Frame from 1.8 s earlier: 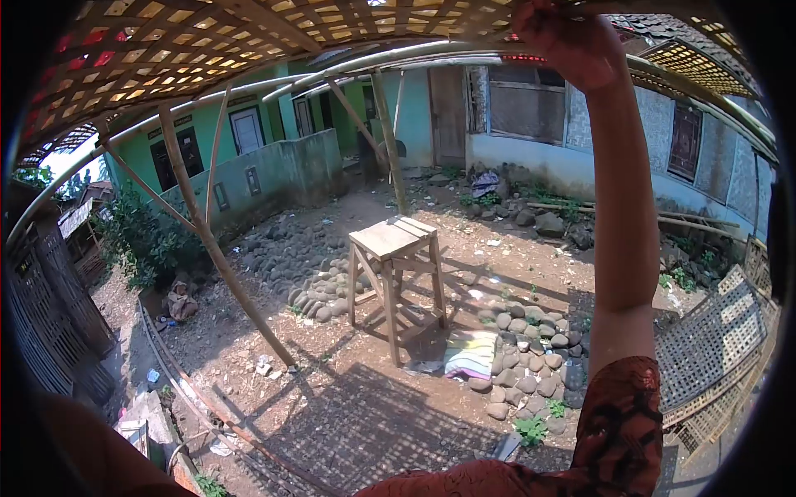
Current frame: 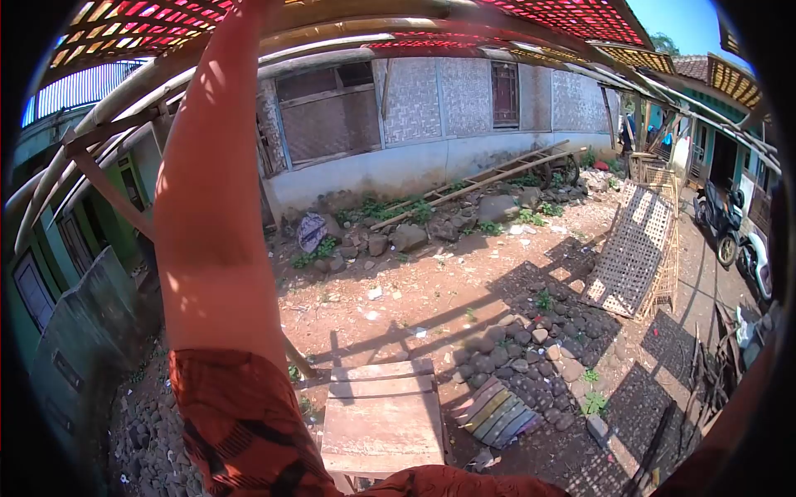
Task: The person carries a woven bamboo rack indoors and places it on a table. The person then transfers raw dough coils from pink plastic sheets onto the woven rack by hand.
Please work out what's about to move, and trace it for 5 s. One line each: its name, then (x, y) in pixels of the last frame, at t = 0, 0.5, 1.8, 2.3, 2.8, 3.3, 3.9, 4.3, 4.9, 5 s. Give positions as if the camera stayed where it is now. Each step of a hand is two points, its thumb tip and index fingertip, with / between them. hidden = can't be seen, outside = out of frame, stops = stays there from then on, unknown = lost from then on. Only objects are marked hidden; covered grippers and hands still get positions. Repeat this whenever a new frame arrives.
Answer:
woven bamboo rack (weathered grey, empty): (631, 251) (631, 251) (631, 251) (631, 251) (631, 251) (631, 251) (631, 251) (632, 239) (642, 227) (641, 227)

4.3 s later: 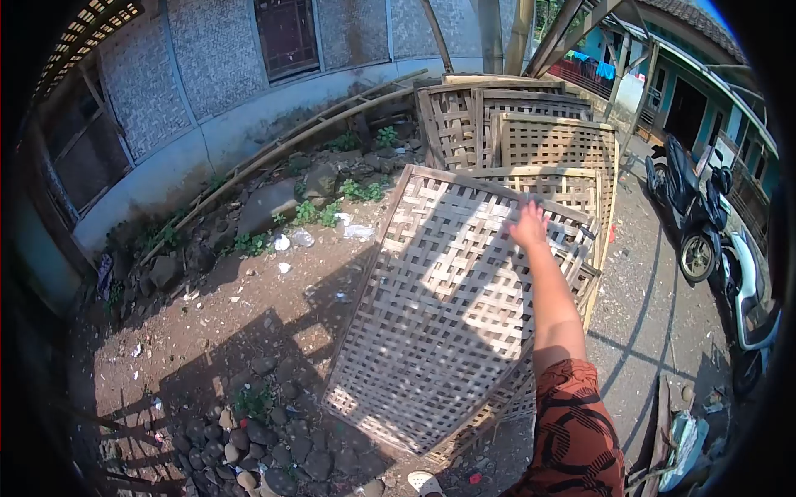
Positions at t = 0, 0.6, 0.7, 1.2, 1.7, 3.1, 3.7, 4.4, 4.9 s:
woven bamboo rack (weathered grey, empty): (448, 304) (444, 318) (420, 333) (310, 401) hidden hidden hidden hidden hidden
left hand: (323, 481)/(320, 479) outside outside unknown
right hand: (508, 225)/(524, 199) (482, 214)/(502, 205) (431, 234)/(460, 219) unknown

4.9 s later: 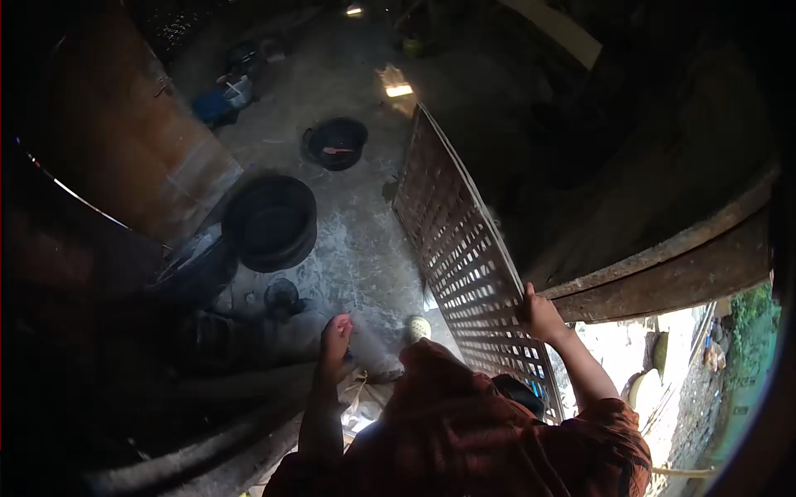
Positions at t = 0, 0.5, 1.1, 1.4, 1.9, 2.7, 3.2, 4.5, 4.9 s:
woven bamboo rack (weathered grey, empty): (466, 255) (417, 88) (408, 38) (401, 20) outside outside outside outside outside
left hand: (352, 329)/(349, 323) (304, 308)/(301, 313) (312, 88)/(311, 90) (329, 84)/(327, 89) (313, 39)/(311, 43) (296, 3)/(294, 8) outside outside outside
right hand: (520, 311)/(532, 287) (461, 100)/(472, 90) (431, 42)/(440, 40) (418, 24)/(424, 23) outside outside outside outside outside

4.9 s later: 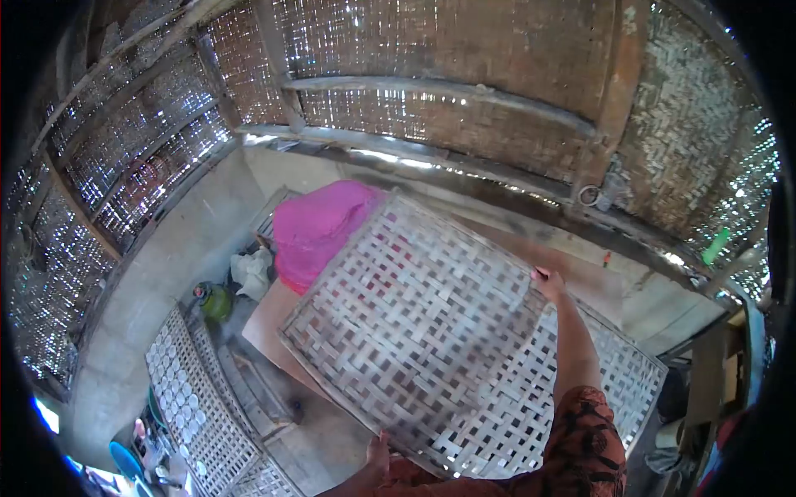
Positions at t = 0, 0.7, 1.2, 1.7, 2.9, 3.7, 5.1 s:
woven bamboo rack (weathered grey, empty): (454, 348) (468, 362) (477, 376) (500, 328) (527, 325) (464, 371) (566, 450)
left hand: (384, 431)/(389, 433) (384, 426)/(388, 430) (348, 383)/(356, 381) (378, 329)/(385, 313) (386, 321)/(391, 308) (337, 401)/(349, 397) outside
right hand: (533, 273)/(536, 267) (507, 383)/(505, 381) (502, 496)/(490, 489) (550, 467)/(568, 450) (571, 442)/(591, 427) (529, 475)/(523, 465) unknown

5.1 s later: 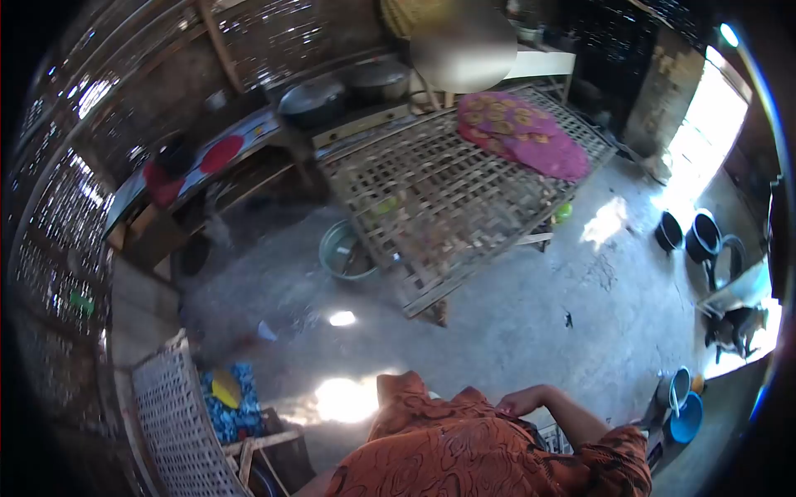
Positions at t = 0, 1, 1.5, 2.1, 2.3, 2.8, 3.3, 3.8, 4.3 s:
pink plastic sheet with dough coils: (500, 118) (500, 118) (502, 114) (520, 111) (516, 118) (518, 114) (527, 95) (517, 120) (526, 112)
yellow raw dough coil: hidden (494, 80) (499, 89) (521, 87) (517, 89) (517, 90) (525, 74) (514, 92) hidden
left hand: (362, 472)/(367, 469) (457, 134)/(459, 131) (470, 111)/(462, 114) (492, 107)/(487, 108) (492, 110)/(485, 111) (498, 95)/(494, 97) (500, 78)/(498, 79) (497, 104)/(486, 108) (515, 79)/(512, 78)
right hand: (505, 423)/(504, 423) (549, 128)/(548, 131) (536, 113)/(541, 116) (554, 99)/(554, 101) (555, 113)/(556, 115) (546, 101)/(545, 102) (559, 78)/(557, 77) (548, 115)/(552, 119) (545, 108)/(545, 112)

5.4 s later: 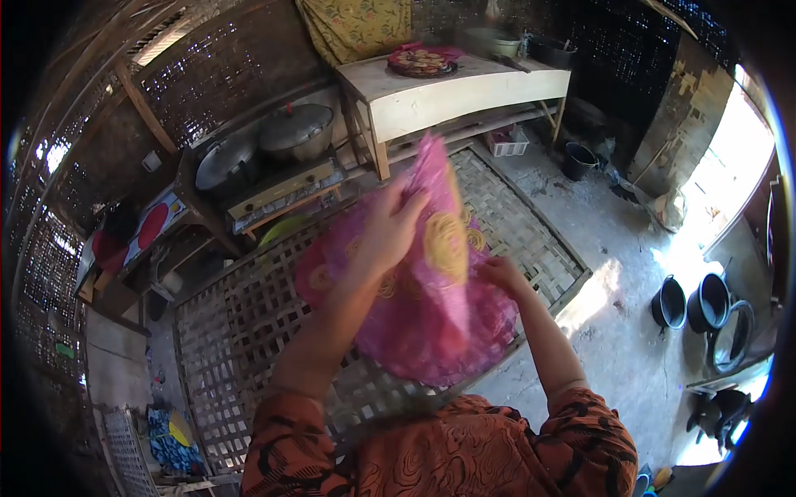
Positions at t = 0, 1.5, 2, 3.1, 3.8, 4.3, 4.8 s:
pink plastic sheet with dough coils: (442, 242) (438, 305) (420, 309) outside hidden hidden hidden
left hand: (421, 196)/(422, 182) (395, 323)/(391, 320) (360, 332)/(357, 325) unknown
right hand: (480, 268)/(479, 272) (490, 274)/(500, 275) (479, 272)/(471, 265) outside unknown

